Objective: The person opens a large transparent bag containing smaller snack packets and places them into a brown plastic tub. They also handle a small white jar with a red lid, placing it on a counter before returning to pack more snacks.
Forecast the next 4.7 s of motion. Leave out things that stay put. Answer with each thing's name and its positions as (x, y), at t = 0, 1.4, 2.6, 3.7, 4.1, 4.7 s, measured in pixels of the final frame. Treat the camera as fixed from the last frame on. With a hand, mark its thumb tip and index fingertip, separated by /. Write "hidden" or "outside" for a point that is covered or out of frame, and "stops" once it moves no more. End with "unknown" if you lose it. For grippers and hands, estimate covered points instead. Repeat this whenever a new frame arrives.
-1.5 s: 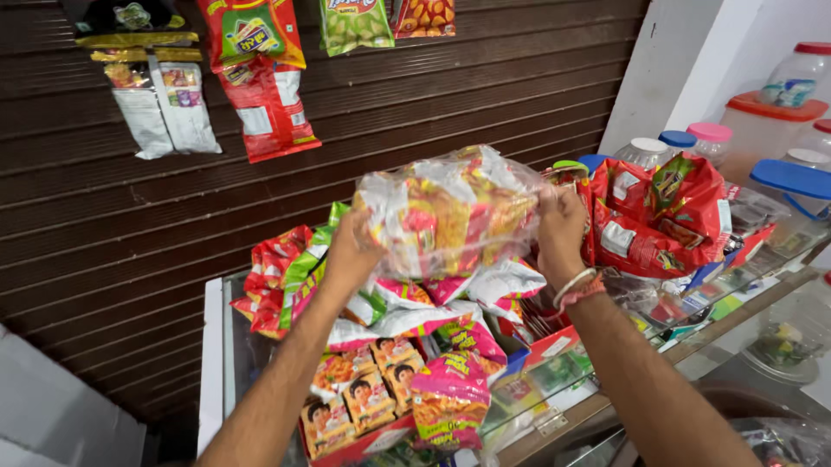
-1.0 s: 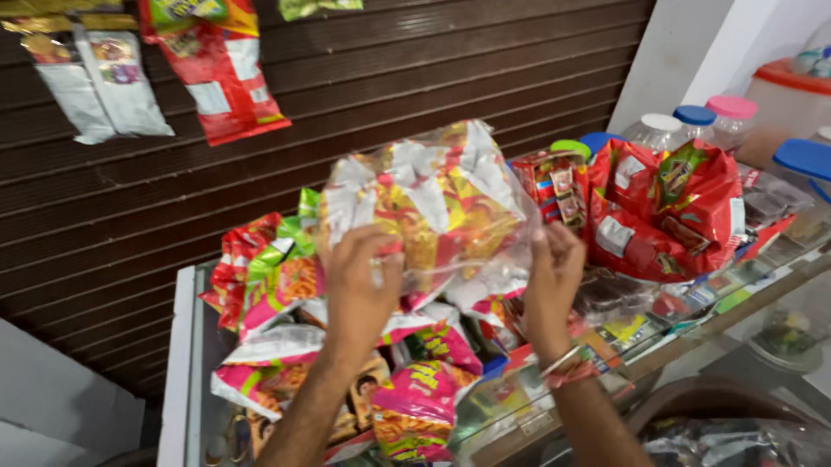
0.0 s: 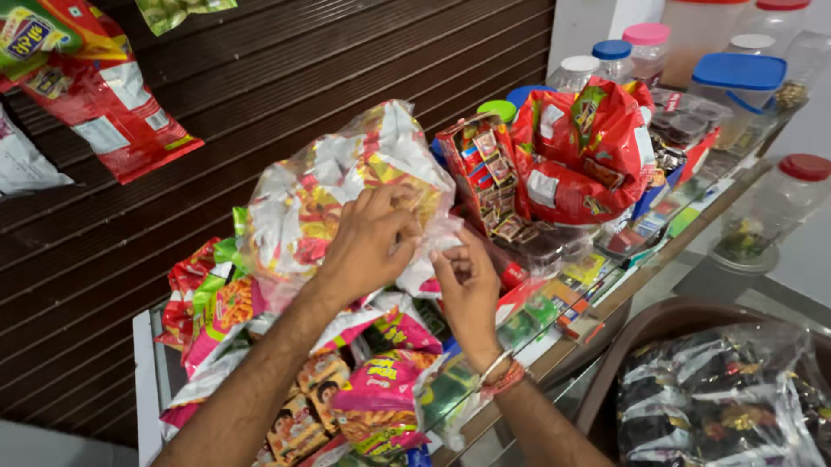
left hand: (411, 245)/(410, 236) (414, 223)/(411, 217) (413, 226)/(411, 222) (422, 247)/(414, 240) (423, 246)/(406, 242) (409, 230)/(397, 226)
right hand: (434, 256)/(451, 230) (422, 268)/(432, 264) (417, 267)/(420, 262) (437, 273)/(434, 264) (408, 276)/(423, 260) (415, 274)/(428, 277)

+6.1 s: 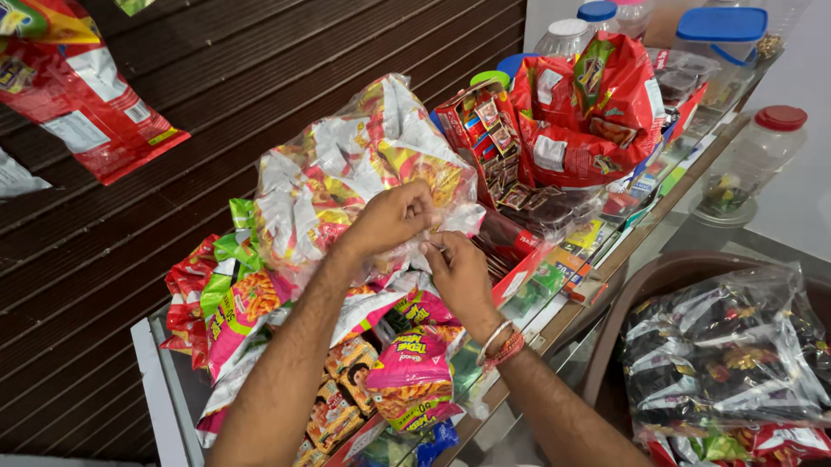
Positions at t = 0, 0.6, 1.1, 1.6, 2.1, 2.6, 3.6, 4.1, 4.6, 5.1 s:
left hand: (438, 220)/(426, 215) (425, 208)/(421, 201) (426, 204)/(421, 201) (425, 204)/(420, 198) (424, 201)/(417, 197) (428, 200)/(421, 197) (416, 239)/(421, 233) (399, 239)/(414, 234) (400, 237)/(407, 228) (399, 232)/(403, 225)
right hand: (424, 247)/(431, 244) (431, 245)/(433, 245) (436, 250)/(434, 250) stops

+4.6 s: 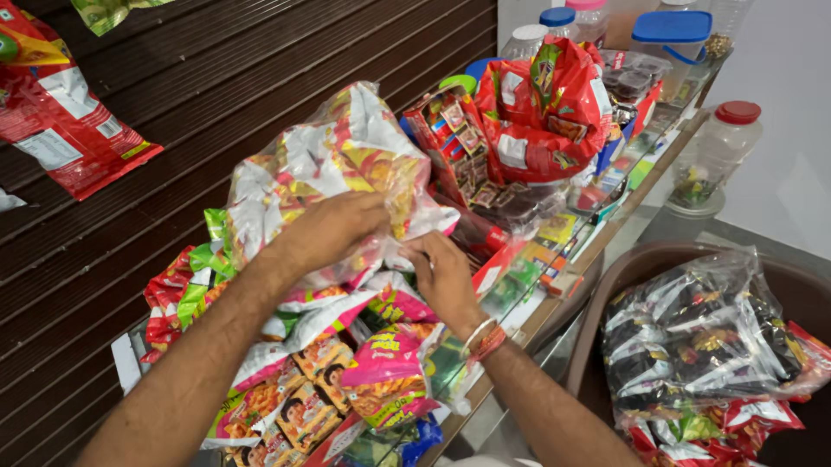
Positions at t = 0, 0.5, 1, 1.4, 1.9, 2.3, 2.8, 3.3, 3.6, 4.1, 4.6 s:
clear plastic bag of yellow, white and pink snack packets: (328, 185) (330, 188) (331, 187) (303, 120) (327, 189) (329, 195) (328, 192) (331, 192) (335, 196) (340, 192) (341, 192)
left hand: (372, 238)/(378, 229) (370, 233)/(374, 225) (354, 213)/(363, 202) (322, 57)/(321, 42) (359, 161)/(375, 151) (357, 187)/(381, 181) (349, 185)/(366, 184) (346, 180)/(364, 179) (358, 182)/(377, 172) (356, 180)/(378, 174) (353, 181)/(371, 173)
right hand: (406, 252)/(409, 248) (408, 252)/(411, 251) (405, 230)/(410, 229) (335, 89)/(357, 72) (375, 167)/(362, 151) (392, 201)/(412, 203) (391, 200)/(414, 200) (400, 197)/(412, 200) (393, 198)/(397, 190) (398, 198)/(410, 207) (401, 197)/(407, 206)

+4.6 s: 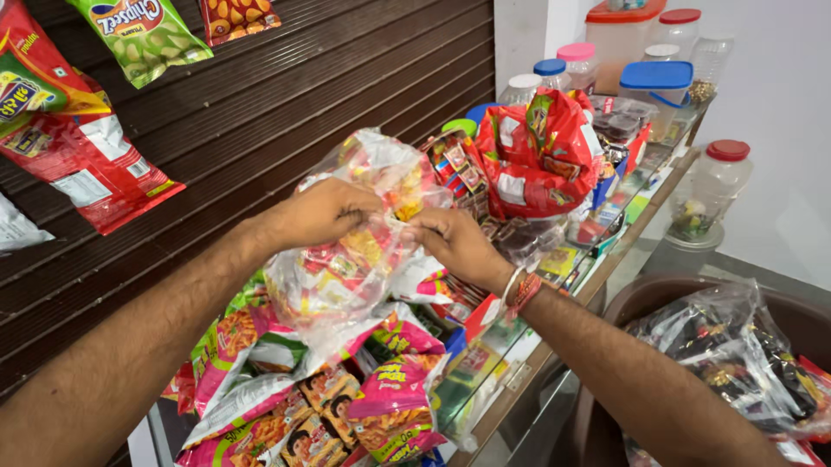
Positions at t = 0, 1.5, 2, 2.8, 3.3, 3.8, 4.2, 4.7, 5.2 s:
clear plastic bag of yellow, white and pink snack packets: (351, 230) (357, 231) (360, 229) (366, 230) (369, 227) (371, 226) (376, 217) (375, 219) (370, 226)
left hand: (362, 220)/(379, 212) (388, 257)/(394, 252) (392, 261)/(392, 259) (398, 255)/(394, 247) (401, 256)/(397, 253) (392, 241)/(397, 212) (367, 310)/(356, 284) (343, 328)/(344, 314) (353, 317)/(349, 314)
right hand: (407, 235)/(412, 242) (409, 267)/(409, 262) (414, 267)/(410, 265) (410, 256)/(406, 246) (413, 253)/(407, 240) (432, 252)/(431, 238) (442, 277)/(454, 251) (406, 320)/(404, 312) (386, 316)/(387, 321)

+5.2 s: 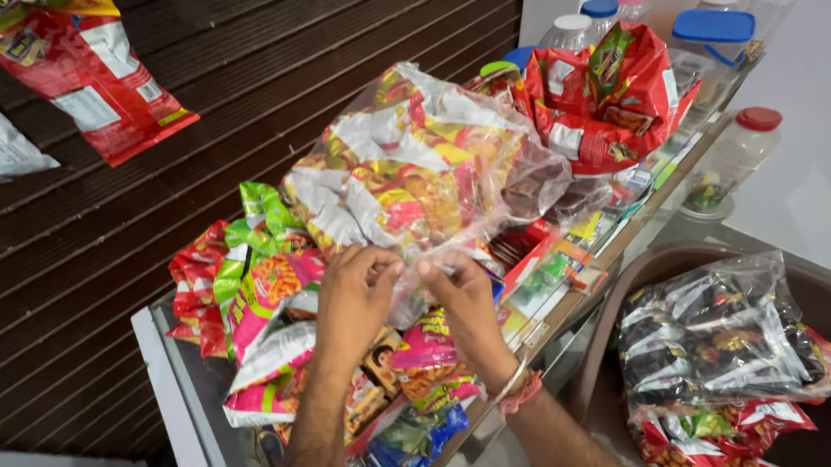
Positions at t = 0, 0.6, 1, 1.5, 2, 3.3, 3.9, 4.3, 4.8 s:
left hand: (396, 267)/(390, 263) (389, 257)/(386, 258) (404, 266)/(389, 262) (386, 262)/(378, 264) (387, 259)/(379, 263) (375, 283)/(370, 275) (368, 264)/(367, 261) (383, 260)/(385, 263) (384, 256)/(384, 249)
right hand: (426, 267)/(426, 272) (412, 278)/(419, 254) (413, 271)/(402, 267) (413, 282)/(414, 286) (420, 287)/(423, 294) (406, 281)/(409, 274) (405, 277)/(405, 257) (406, 273)/(406, 261) (417, 267)/(416, 260)

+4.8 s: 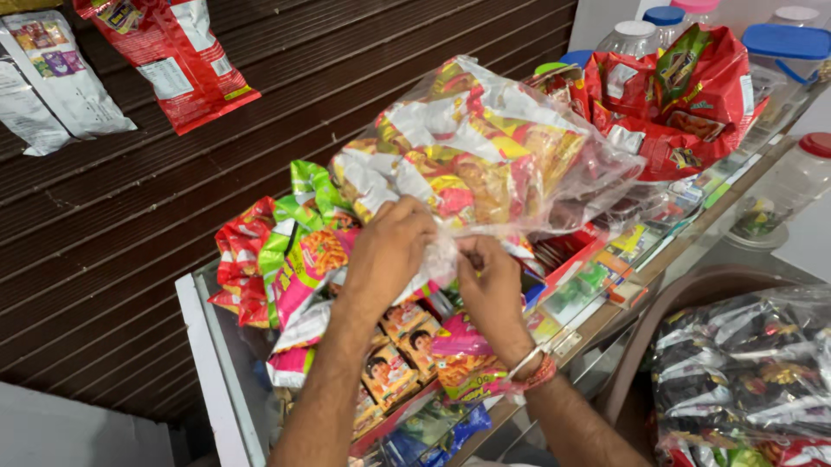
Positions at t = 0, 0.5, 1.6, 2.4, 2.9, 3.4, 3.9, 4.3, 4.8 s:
left hand: (429, 239)/(430, 232) (409, 234)/(412, 218) (420, 228)/(438, 218) (436, 246)/(442, 237) (447, 287)/(450, 276) (440, 271)/(433, 260) (442, 277)/(435, 257) (438, 264)/(433, 261) (446, 277)/(429, 272)
right hand: (457, 256)/(457, 249) (455, 261)/(463, 258) (463, 266)/(473, 265) (472, 270)/(475, 265) (467, 274)/(461, 279) (474, 276)/(470, 281) (475, 281)/(473, 280) (455, 281)/(454, 285) (453, 280)/(450, 271)

